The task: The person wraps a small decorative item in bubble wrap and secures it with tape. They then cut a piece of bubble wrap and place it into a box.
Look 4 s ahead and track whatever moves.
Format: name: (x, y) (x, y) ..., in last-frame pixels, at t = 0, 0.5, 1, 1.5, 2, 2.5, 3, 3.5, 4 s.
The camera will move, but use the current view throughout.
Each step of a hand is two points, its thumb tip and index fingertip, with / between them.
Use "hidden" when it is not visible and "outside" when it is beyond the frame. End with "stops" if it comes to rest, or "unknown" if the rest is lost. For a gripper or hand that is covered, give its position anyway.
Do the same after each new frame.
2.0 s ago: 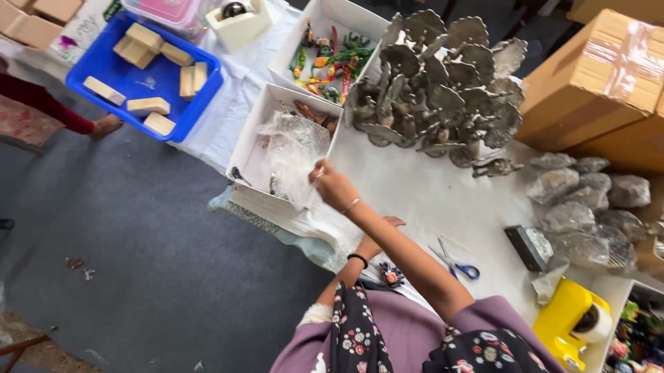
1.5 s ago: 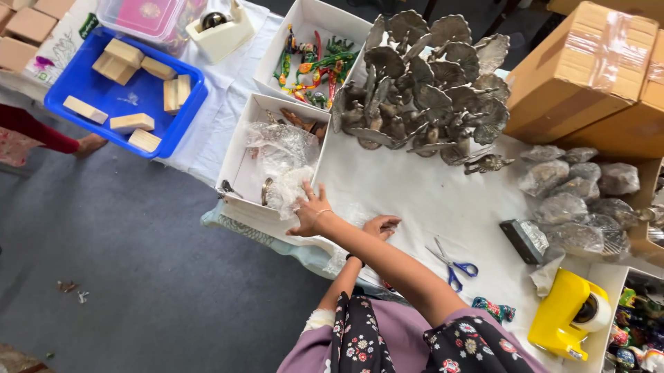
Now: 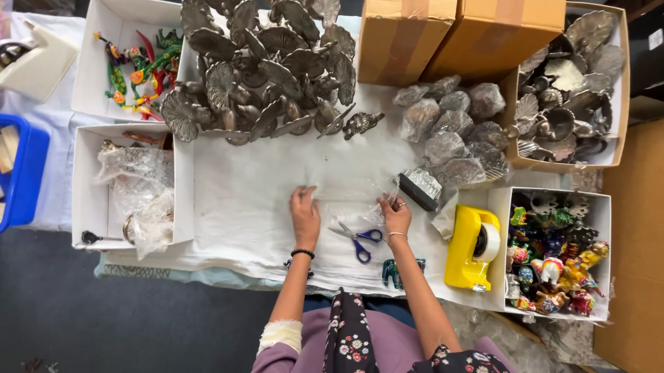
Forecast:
clear bubble wrap sheet: (353, 212) (378, 183) (295, 186) (302, 183) (314, 179) (306, 178) (306, 175) (324, 164) (324, 167)
silver figurine on black base: (421, 188) (421, 188) (421, 188) (421, 188) (414, 177) (348, 166) (331, 172) stops
left hand: (322, 203)/(320, 188) (367, 224)/(361, 189) (299, 206)/(293, 198) (320, 193)/(320, 180) (358, 183)/(344, 163) (316, 180)/(314, 170) (291, 187)/(280, 191) (327, 171)/(318, 164) (310, 177)/(291, 169)
right hand: (380, 197)/(383, 194) (402, 177)/(403, 173) (341, 212)/(330, 221) (368, 198)/(359, 211) (414, 192)/(421, 180) (347, 181)/(356, 170) (331, 174)/(345, 166) (347, 167)/(345, 158) (357, 148)/(355, 143)

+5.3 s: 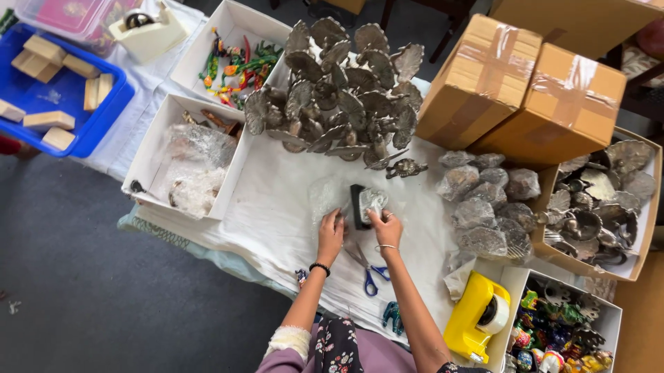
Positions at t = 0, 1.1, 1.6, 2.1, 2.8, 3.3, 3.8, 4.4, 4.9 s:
clear bubble wrap sheet: (342, 200) (339, 203) (343, 210) (346, 217) (342, 211) (344, 204) (349, 217) (358, 221) (366, 223)
silver figurine on black base: (366, 205) (363, 205) (363, 204) (360, 221) (349, 221) (355, 216) (355, 221) (361, 224) (368, 228)
left hand: (340, 217)/(340, 208) (341, 216)/(337, 207) (379, 219)/(363, 205) (340, 257)/(351, 248) (336, 226)/(328, 220) (355, 232)/(351, 218) (351, 236)/(342, 224) (357, 237)/(355, 215) (358, 230)/(358, 215)
right hand: (368, 210)/(372, 216) (367, 217)/(371, 205) (399, 205)/(397, 207) (384, 263)/(377, 248) (364, 218)/(371, 207) (366, 191)/(381, 175) (376, 216)/(376, 213) (384, 225)/(382, 224) (389, 226)/(385, 218)

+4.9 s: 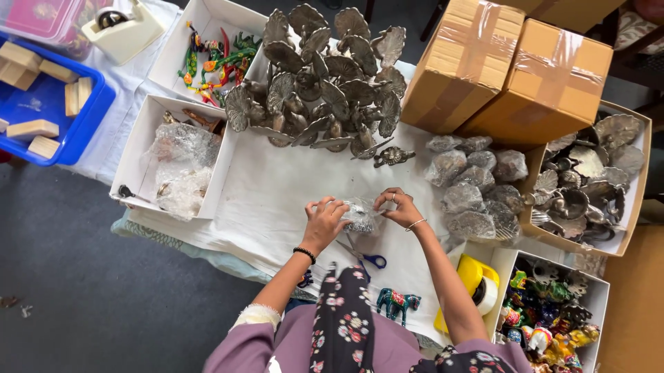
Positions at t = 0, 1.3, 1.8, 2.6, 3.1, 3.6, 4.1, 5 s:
left hand: (350, 222)/(348, 207) (345, 222)/(348, 222) (339, 229)/(347, 221) (342, 227)/(347, 219) (343, 225)/(346, 217) (346, 223)/(349, 215) (347, 228)/(347, 214) (345, 231)/(350, 209)
right hand: (381, 215)/(376, 207) (353, 232)/(356, 213) (352, 233)/(359, 223) (475, 324)/(479, 321) (475, 328)/(488, 322) (461, 343)/(474, 356) (458, 354)/(464, 364) (369, 201)/(369, 208)

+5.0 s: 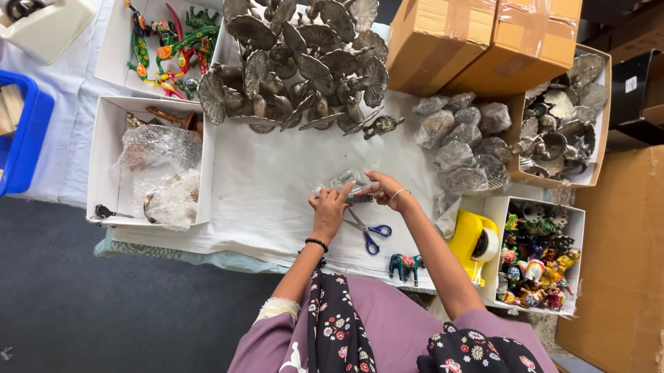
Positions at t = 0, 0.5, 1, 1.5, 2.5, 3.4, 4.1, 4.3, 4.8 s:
clear bubble wrap sheet: (350, 188) (341, 186) (348, 185) (350, 185) (350, 175) stops
silver figurine on black base: (353, 193) (345, 191) (349, 192) (353, 189) (347, 179) (343, 174) (344, 173) (346, 170) (348, 176)
left hand: (348, 205)/(352, 183) (341, 204)/(353, 196) (337, 205)/(360, 196) (346, 224)/(351, 220) (362, 204)/(354, 184) (375, 206)/(364, 194) (363, 191)/(356, 185) (364, 190)/(357, 182) (362, 191)/(359, 193)
right hand: (367, 172)/(366, 179) (350, 178)/(360, 184) (372, 171)/(379, 179) (383, 166)/(375, 158) (365, 195)/(382, 180) (367, 176)/(366, 173) (365, 176)/(362, 171) (375, 184)/(361, 178) (374, 179)/(372, 170)

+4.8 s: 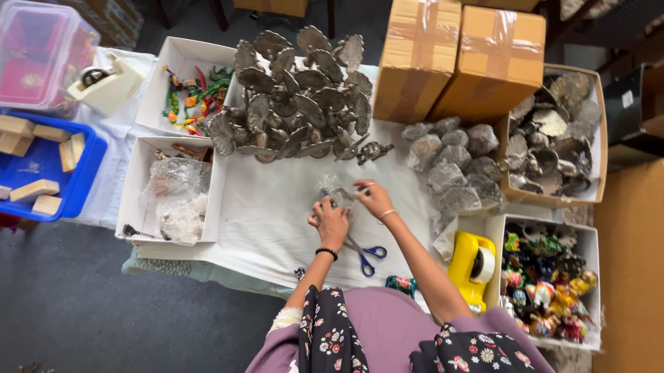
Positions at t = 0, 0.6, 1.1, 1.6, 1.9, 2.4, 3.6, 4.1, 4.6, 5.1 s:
clear bubble wrap sheet: (335, 193) (356, 192) (348, 194) (343, 198) (345, 198) (345, 196) (350, 202) (358, 206) (356, 204) (362, 203)
silver figurine on black base: (333, 198) (350, 192) (343, 193) (338, 196) (339, 197) (338, 197) (345, 201) hidden hidden hidden
left hand: (347, 213)/(344, 214) (352, 209)/(342, 185) (341, 209)/(337, 184) (337, 210)/(332, 185) (336, 210)/(330, 185) (336, 211)/(331, 187) (351, 208)/(350, 194) (356, 199)/(355, 196) (353, 195)/(356, 189) (359, 203)/(360, 191)
right hand: (357, 201)/(355, 193) (502, 299)/(506, 290) (480, 309)/(492, 313) (450, 291)/(459, 286) (350, 224)/(362, 210) (347, 205)/(373, 187) (362, 205)/(368, 205) (368, 207)/(373, 208) (369, 205)/(374, 207) (368, 205)/(372, 199)

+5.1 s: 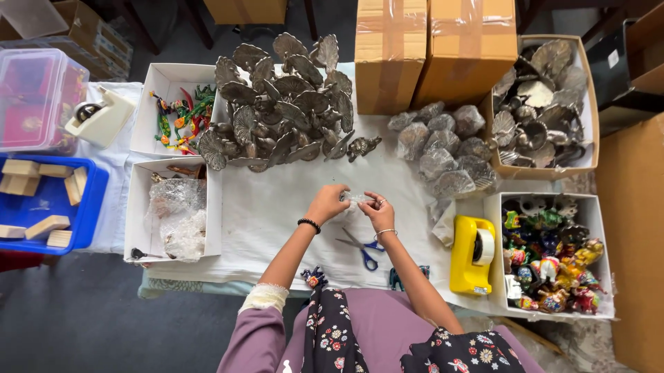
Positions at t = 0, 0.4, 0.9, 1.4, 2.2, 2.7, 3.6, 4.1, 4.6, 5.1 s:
clear bubble wrap sheet: (353, 201) (348, 205) (343, 209) stops
left hand: (349, 201)/(349, 189) (347, 201)/(351, 197) (341, 205)/(349, 192) (341, 213)/(346, 203) (339, 215)/(345, 203) (336, 213)/(338, 206) (339, 213)/(343, 209) (337, 212)/(340, 209) (335, 218)/(335, 218) (338, 223)/(334, 220)
right hand: (360, 202)/(363, 195) (353, 207)/(352, 201) (352, 207)/(355, 206) (351, 206)/(355, 205) (349, 211)/(348, 207) (387, 219)/(381, 210) (499, 285)/(489, 287) (478, 298)/(474, 302) (386, 250)/(380, 249) (349, 207)/(346, 206)

